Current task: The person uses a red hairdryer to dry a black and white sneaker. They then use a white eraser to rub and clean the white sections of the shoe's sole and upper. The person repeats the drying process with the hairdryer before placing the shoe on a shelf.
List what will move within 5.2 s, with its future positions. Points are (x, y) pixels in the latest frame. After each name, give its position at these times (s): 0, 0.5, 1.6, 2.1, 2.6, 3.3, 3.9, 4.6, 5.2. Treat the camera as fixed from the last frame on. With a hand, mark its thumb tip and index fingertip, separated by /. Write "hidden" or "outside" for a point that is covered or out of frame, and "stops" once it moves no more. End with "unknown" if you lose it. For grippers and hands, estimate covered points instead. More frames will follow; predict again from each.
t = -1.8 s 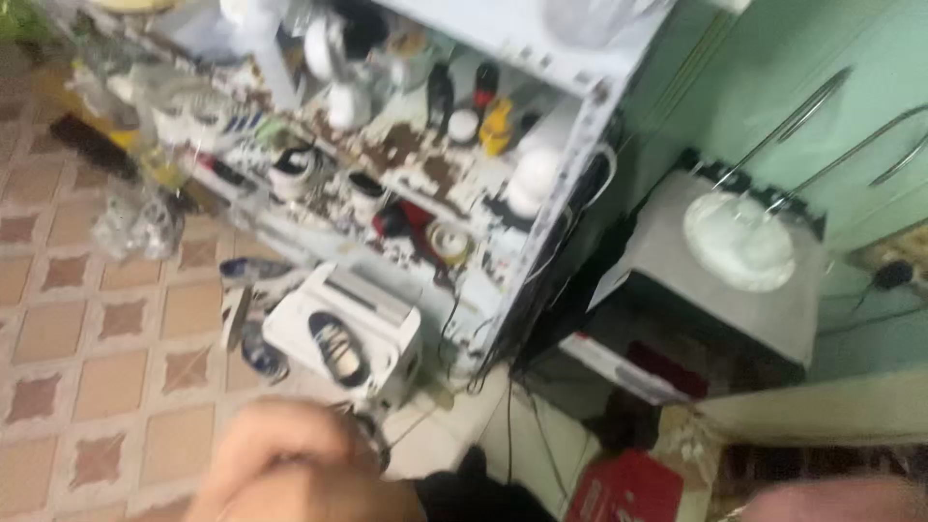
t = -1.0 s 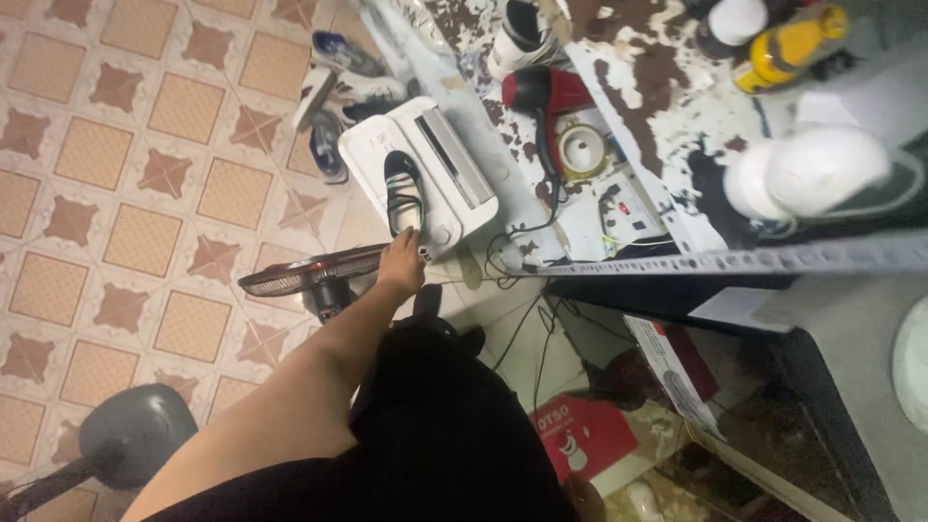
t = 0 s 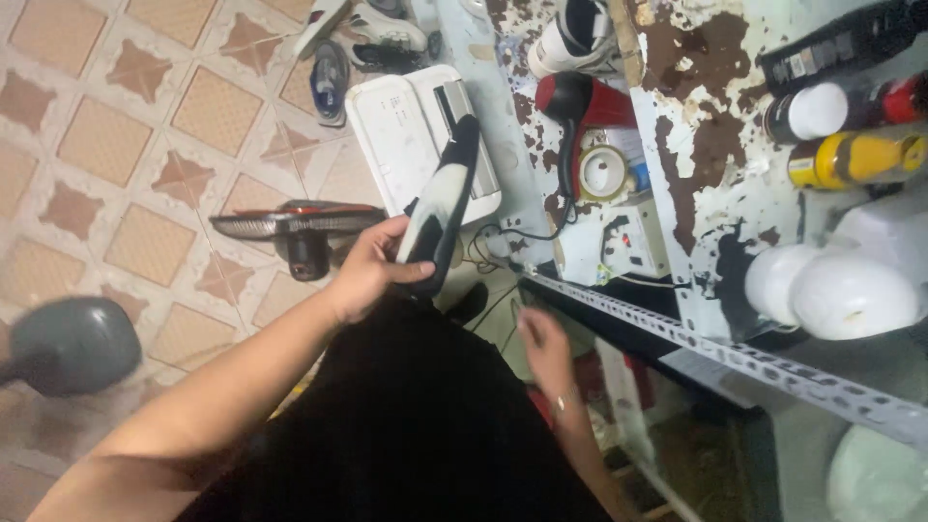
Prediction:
black and white sneaker: (439, 207) (347, 500) outside outside outside outside outside outside outside
red and black hairdryer: (579, 104) (584, 108) (578, 204) (509, 483) (523, 471) (516, 476) (505, 482) (499, 479) (518, 463)
left hand: (431, 271)/(437, 230) (429, 295)/(444, 324) (373, 328)/(409, 332) (375, 334)/(407, 343) (383, 336)/(417, 346) (409, 365)/(419, 383) (412, 380)/(418, 379) (400, 370)/(411, 383) (403, 364)/(396, 351)
right hand: (522, 324)/(524, 314) (565, 147)/(598, 128) (574, 207)/(600, 208) (589, 395)/(586, 382) (597, 406)/(592, 391) (602, 412)/(594, 386) (600, 423)/(601, 399) (595, 421)/(600, 364) (608, 415)/(610, 373)

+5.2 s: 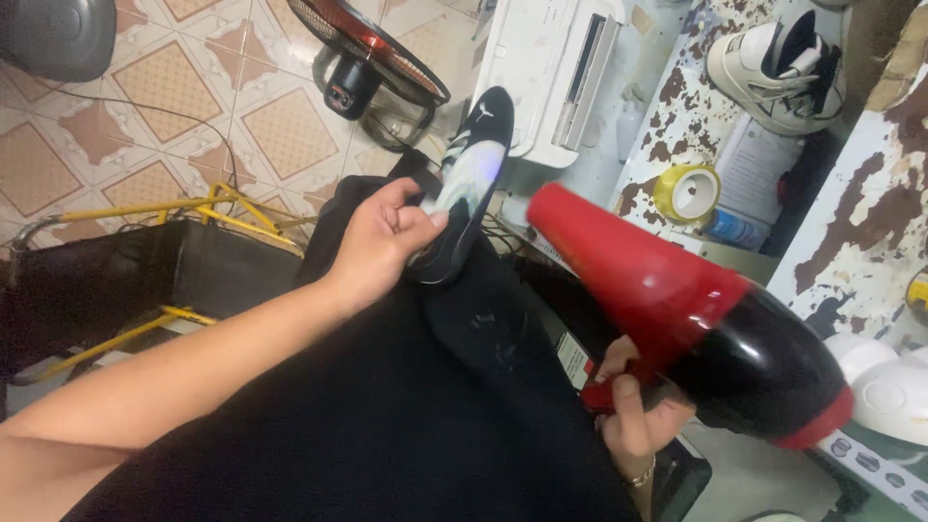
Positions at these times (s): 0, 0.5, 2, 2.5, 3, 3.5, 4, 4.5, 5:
black and white sneaker: (464, 181) (484, 198) (475, 179) (470, 178) (467, 178) (469, 177) (471, 175) (458, 166) (439, 133)
red and black hairdryer: (693, 316) (718, 316) (673, 336) (669, 333) (671, 335) (675, 335) stops
left hand: (440, 214)/(435, 200) (453, 241)/(430, 208) (424, 188)/(390, 173) (419, 183)/(385, 169) (417, 185)/(384, 171) (417, 186)/(385, 173) (416, 185)/(383, 175) (407, 177)/(377, 168) (393, 142)/(364, 136)
right hand: (618, 375)/(642, 341) (635, 360)/(654, 345) (611, 398)/(624, 363) (609, 396)/(627, 351) (609, 400)/(625, 353) (610, 400)/(613, 366) (613, 392)/(610, 369) (613, 398)/(624, 356) (614, 394)/(610, 367)

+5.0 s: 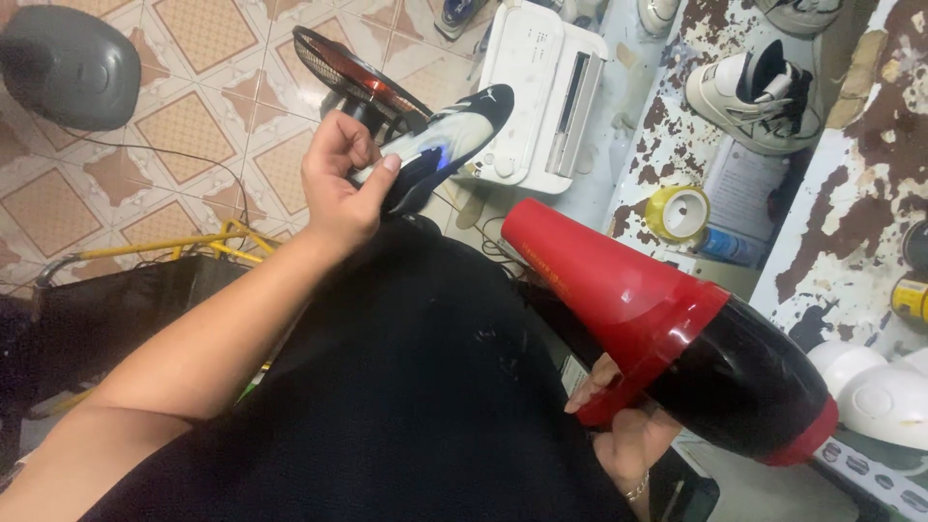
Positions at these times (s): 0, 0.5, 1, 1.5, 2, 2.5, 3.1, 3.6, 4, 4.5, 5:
red and black hairdryer: (676, 329) (671, 322) (666, 323) (655, 322) (658, 319) (664, 321) (664, 322) (671, 324) (672, 327) (663, 331) (666, 322)
left hand: (392, 158)/(365, 153) (398, 161)/(370, 154) (399, 163)/(371, 154) (401, 167)/(373, 158) (400, 168)/(371, 160) (407, 167)/(372, 158) (410, 162)/(373, 154) (412, 167)/(377, 160) (412, 165)/(376, 161) (411, 149)/(366, 156) (410, 149)/(367, 160)
right hand: (614, 394)/(608, 368) (636, 382)/(605, 364) (609, 393)/(602, 359) (639, 375)/(594, 367) (611, 382)/(623, 340) (617, 391)/(611, 350) (612, 391)/(618, 349) (616, 391)/(614, 352) (615, 393)/(609, 361) (612, 396)/(601, 371) (608, 391)/(612, 354)

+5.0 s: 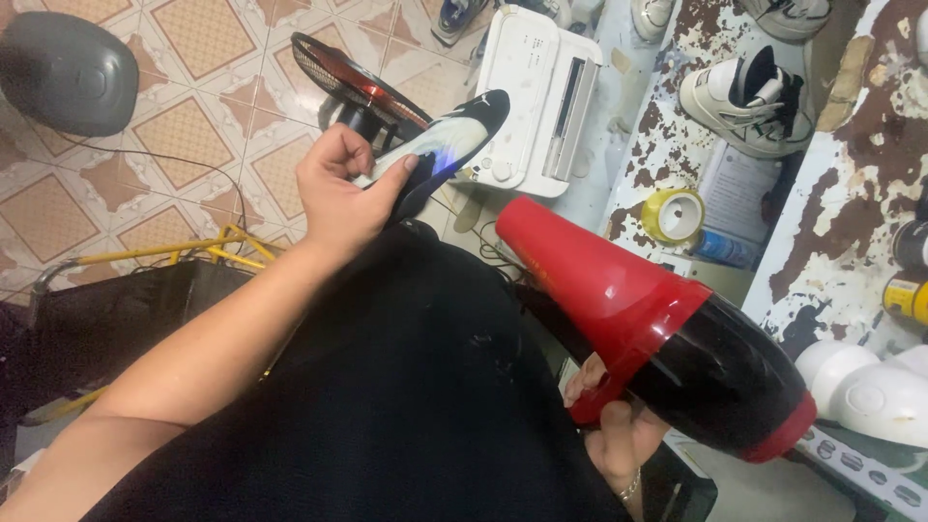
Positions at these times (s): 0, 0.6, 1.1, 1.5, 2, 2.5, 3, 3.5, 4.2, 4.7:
black and white sneaker: (438, 152) (441, 153) (443, 154) (444, 155) (446, 154) (446, 154) (445, 153) (446, 154) (447, 154) (456, 160)
left hand: (407, 159)/(365, 170) (408, 161)/(366, 172) (410, 162)/(370, 173) (412, 163)/(370, 173) (413, 163)/(372, 174) (412, 165)/(371, 176) (413, 164)/(371, 176) (414, 164)/(371, 177) (415, 169)/(373, 182) (418, 183)/(379, 191)

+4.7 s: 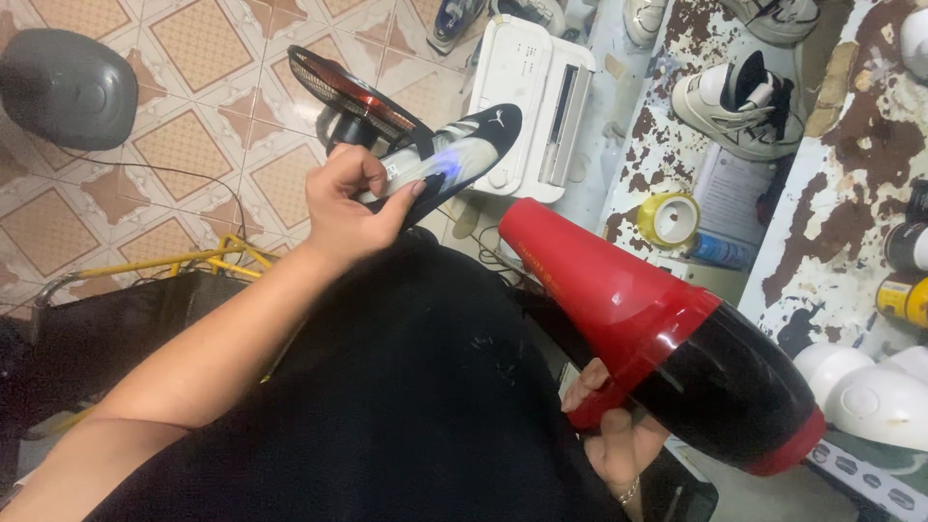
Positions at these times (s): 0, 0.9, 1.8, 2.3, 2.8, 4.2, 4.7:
black and white sneaker: (451, 162) (452, 161) (458, 158) (458, 154) (456, 164) (397, 220) (412, 192)
red and black hairdryer: (666, 334) (657, 333) (661, 332) (663, 337) (663, 338) (713, 138) (699, 146)
left hand: (414, 187)/(375, 195) (413, 186)/(374, 196) (420, 178)/(380, 189) (419, 175)/(382, 185) (415, 169)/(377, 178) (394, 225)/(382, 220) (409, 239)/(416, 202)
right hand: (603, 410)/(598, 375) (605, 400)/(611, 362) (608, 401)/(604, 373) (611, 402)/(598, 378) (608, 401)/(601, 374) (673, 172)/(697, 183) (569, 175)/(579, 161)

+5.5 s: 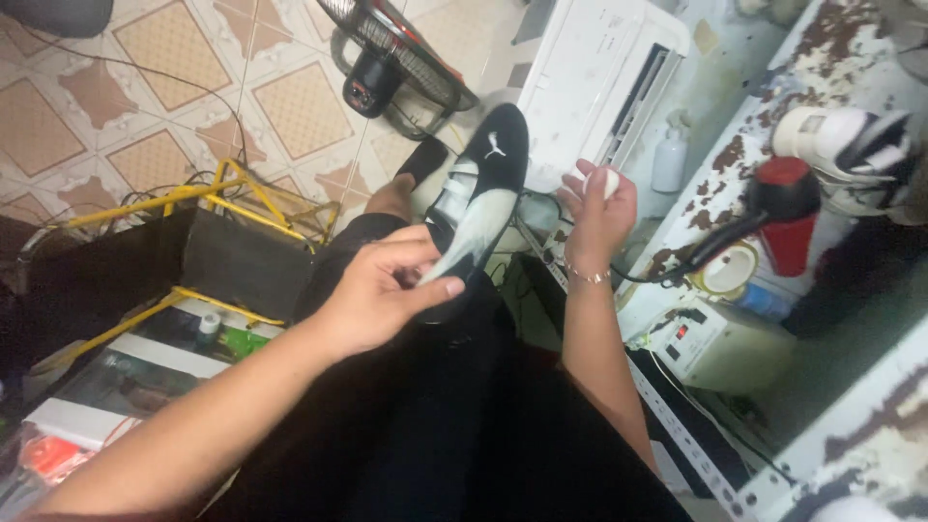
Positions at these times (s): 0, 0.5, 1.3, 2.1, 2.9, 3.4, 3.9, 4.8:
black and white sneaker: (476, 207) (460, 431) (260, 499) outside (380, 520) outside outside (355, 515)
round white eraser: (609, 183) (552, 295) (343, 487) outside outside outside outside outside
left hand: (457, 290)/(455, 272) (428, 507)/(415, 484) outside/(287, 493) outside (385, 520)/(399, 504) outside/(386, 516) outside/(380, 513) outside/(388, 506)
right hand: (593, 171)/(597, 171) (572, 313)/(553, 265) (323, 498)/(351, 442) outside outside/(338, 516) outside/(341, 506) outside/(333, 520) outside

